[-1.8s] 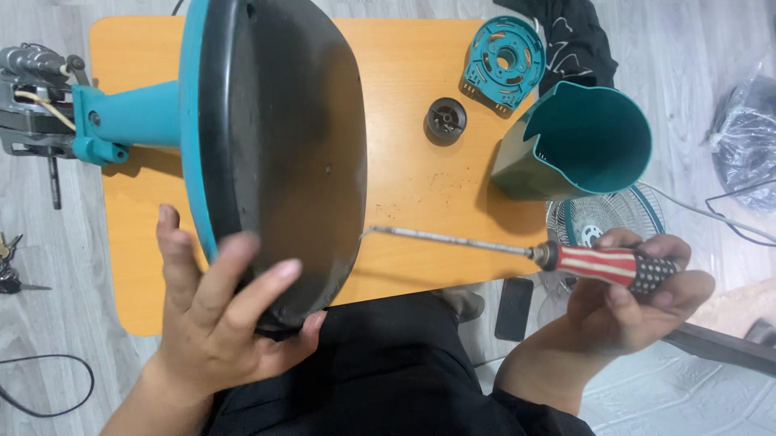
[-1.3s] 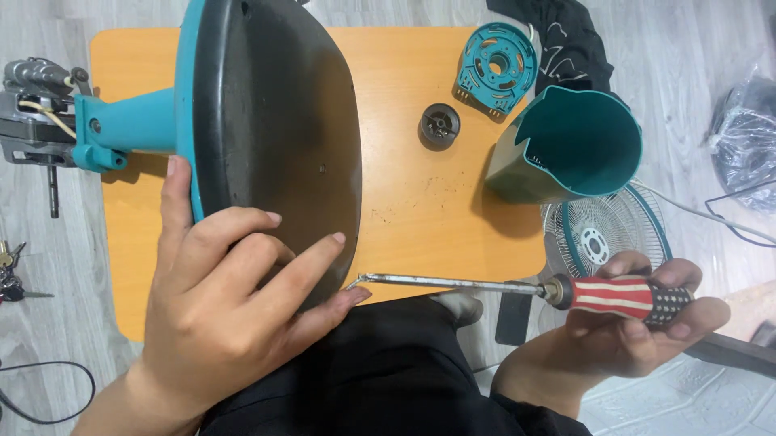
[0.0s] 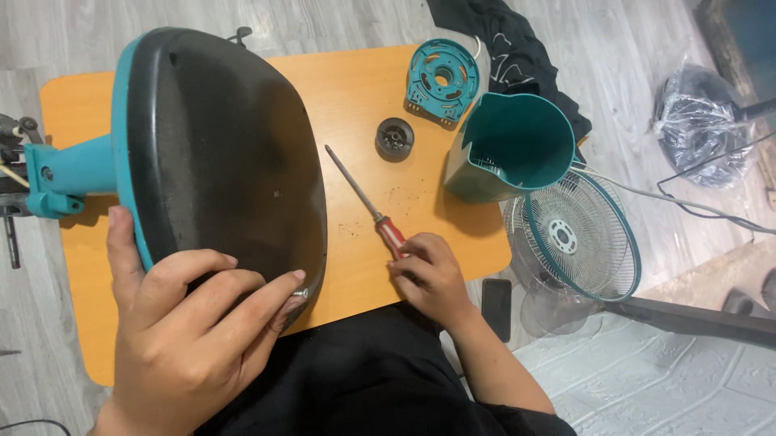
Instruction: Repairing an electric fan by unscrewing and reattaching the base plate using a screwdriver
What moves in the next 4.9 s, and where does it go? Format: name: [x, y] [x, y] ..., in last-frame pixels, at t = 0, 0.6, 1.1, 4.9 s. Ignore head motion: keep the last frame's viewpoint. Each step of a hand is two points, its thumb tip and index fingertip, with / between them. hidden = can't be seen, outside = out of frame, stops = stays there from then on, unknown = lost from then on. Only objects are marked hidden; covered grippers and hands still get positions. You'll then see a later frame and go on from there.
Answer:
teal electric fan body with black base plate: [194, 176] [188, 173] [182, 174] [76, 359]
screwdriver with American flag handle: [377, 218] [331, 233] [331, 233] [370, 282]
left hand: [286, 295]/[289, 279] [287, 312]/[296, 298] [302, 319]/[300, 296] outside/[32, 326]
right hand: [393, 271]/[396, 267] [311, 312]/[313, 313] [358, 242]/[362, 245] [418, 304]/[421, 295]

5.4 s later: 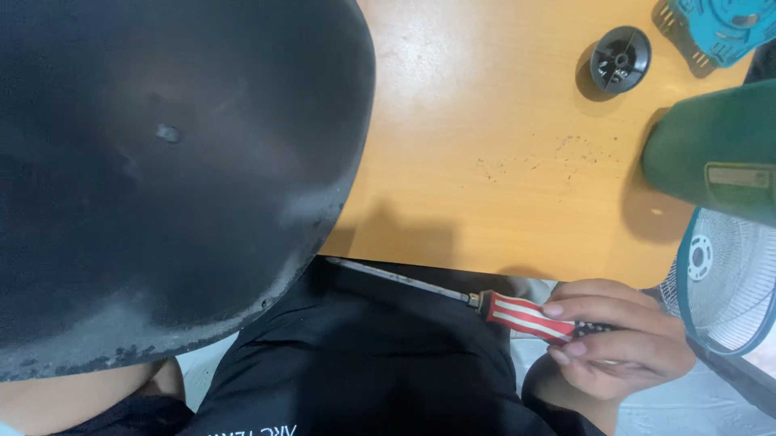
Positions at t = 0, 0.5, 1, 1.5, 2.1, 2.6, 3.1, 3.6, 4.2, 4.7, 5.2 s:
teal electric fan body with black base plate: [159, 175] [167, 164] [90, 204] [129, 225] [168, 185] [205, 147] [204, 99] [247, 80] [211, 67] [223, 71] [236, 62]
screwdriver with American flag handle: [479, 302] [555, 337] [642, 214] [359, 35] [476, 161] [466, 101] [593, 255] [595, 324] [562, 371] [498, 380] [505, 399]
right hand: [545, 347]/[571, 340] [691, 362]/[744, 345] [519, 199]/[587, 129] [283, 151]/outside [292, 118]/outside [326, 68]/outside [718, 178]/outside [615, 354]/outside [597, 421]/outside outside outside

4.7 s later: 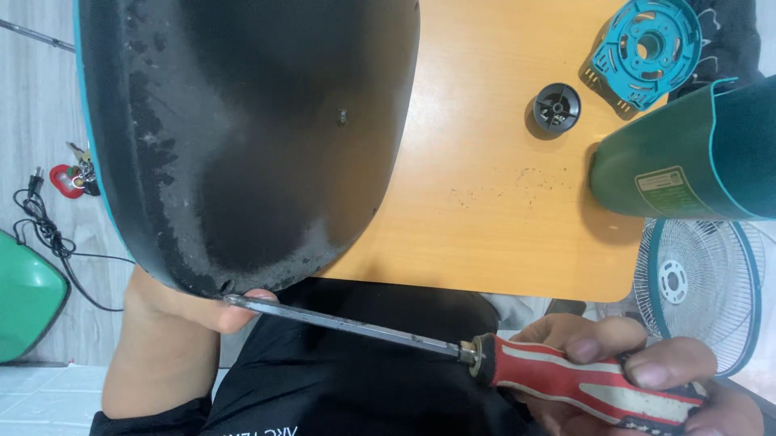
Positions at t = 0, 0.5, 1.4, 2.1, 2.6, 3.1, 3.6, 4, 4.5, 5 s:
teal electric fan body with black base plate: [242, 121] [257, 112] [259, 118] [262, 117] [256, 110] [253, 111] [263, 110] [262, 114] [259, 109] [259, 108]
screwdriver with American flag handle: [479, 356] [483, 366] [500, 355] [494, 367] [498, 361] [504, 350] [506, 350] [506, 347] [510, 350] [504, 362]
small silver screw: hidden [234, 282] [286, 273] [277, 283] [261, 286] [293, 275] [289, 279] [292, 279] [275, 288] [276, 286]
left hand: [256, 257]/[240, 188] [263, 299]/[256, 222] [285, 305]/[139, 97] [287, 308]/[141, 98] [284, 301]/[128, 99] [285, 313]/[142, 102] [290, 305]/[150, 99] [298, 310]/[151, 102] [292, 300]/[134, 102] [288, 307]/[138, 95]
right hand: [550, 432]/[661, 386] outside/[724, 432] [660, 413]/[640, 379] [646, 434]/[595, 399] outside/[702, 417] [672, 373]/[669, 374] [653, 417]/[653, 366] [645, 333]/[589, 367] [561, 422]/outside outside/[695, 394]

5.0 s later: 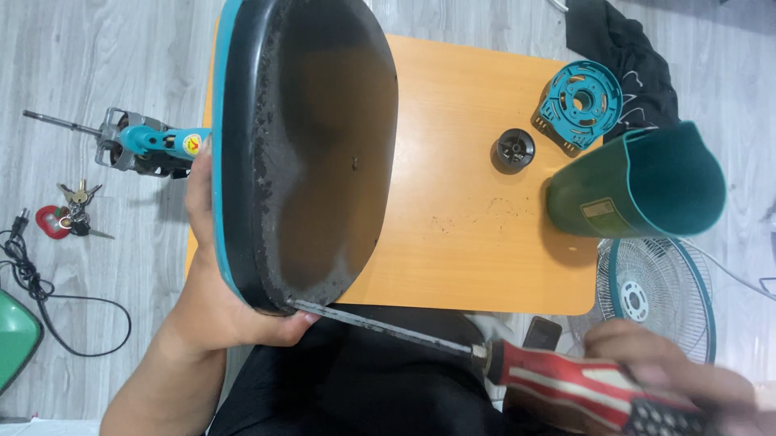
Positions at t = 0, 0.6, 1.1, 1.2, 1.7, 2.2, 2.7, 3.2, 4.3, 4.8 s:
screwdriver with American flag handle: [491, 358] [489, 339] [491, 324] [495, 345] [496, 356] [492, 328] [491, 327] [494, 339] [494, 348] [496, 332]
right hand: [618, 427]/[641, 362] [654, 374]/[604, 334] [626, 370]/[671, 331] [601, 392]/[658, 369] [630, 417]/[661, 371] [602, 405]/[703, 338] [625, 393]/[690, 328] [624, 394]/[678, 323] [590, 400]/[674, 402] [609, 380]/[675, 347]

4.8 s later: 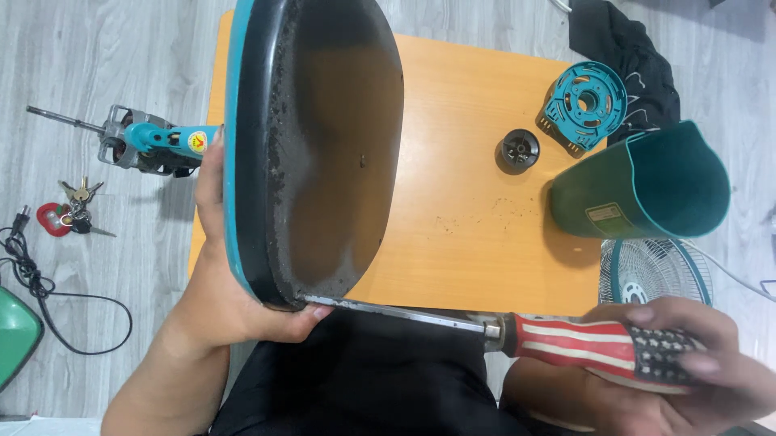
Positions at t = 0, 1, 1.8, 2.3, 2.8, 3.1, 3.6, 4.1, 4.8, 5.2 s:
teal electric fan body with black base plate: [302, 147] [300, 146] [295, 141] [301, 144] [302, 145] [286, 142] [279, 144] [273, 152] [285, 148] [225, 140]
screwdriver with American flag handle: [500, 332] [530, 324] [468, 207] [397, 229] stops
small silver screw: [303, 297] [302, 297] [302, 297] [302, 297] [309, 297] [310, 294] [339, 295] [534, 169] hidden hidden
left hand: [324, 304]/[222, 136] [322, 305]/[218, 140] [317, 302]/[209, 135] [326, 321]/[214, 133] [320, 293]/[226, 115] [300, 220]/[254, 125] [298, 223]/[262, 134] [295, 238]/[263, 153] [293, 315]/[239, 150] [235, 317]/[199, 207]
right hand: [614, 381]/[682, 348] [610, 371]/[697, 375] [462, 263]/[473, 270] [342, 307]/[358, 284] [310, 309]/[325, 283] [314, 302]/[327, 283] [347, 300]/[361, 279] [524, 167]/[530, 168] [508, 156]/[515, 145] [399, 226]/[413, 194]

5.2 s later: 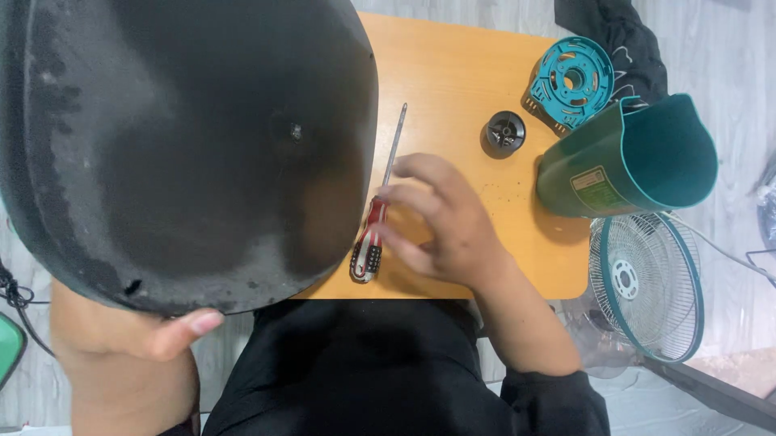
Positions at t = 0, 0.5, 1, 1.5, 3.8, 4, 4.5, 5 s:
teal electric fan body with black base plate: [188, 139] [217, 195] [213, 197] [272, 141] [227, 129] [222, 159] [293, 207] [335, 160]
left hand: [210, 323]/[164, 211] [223, 314]/[177, 67] [140, 154]/[108, 120] [225, 113]/[217, 85] outside outside [80, 59]/[191, 32] [108, 79]/[217, 57]
right hand: [377, 221]/[388, 187] [216, 266]/[155, 83] [206, 185]/[199, 62] [234, 87]/outside [375, 157]/[387, 88] [368, 149]/[348, 83] [522, 119]/[429, 136] [502, 73]/[443, 54]

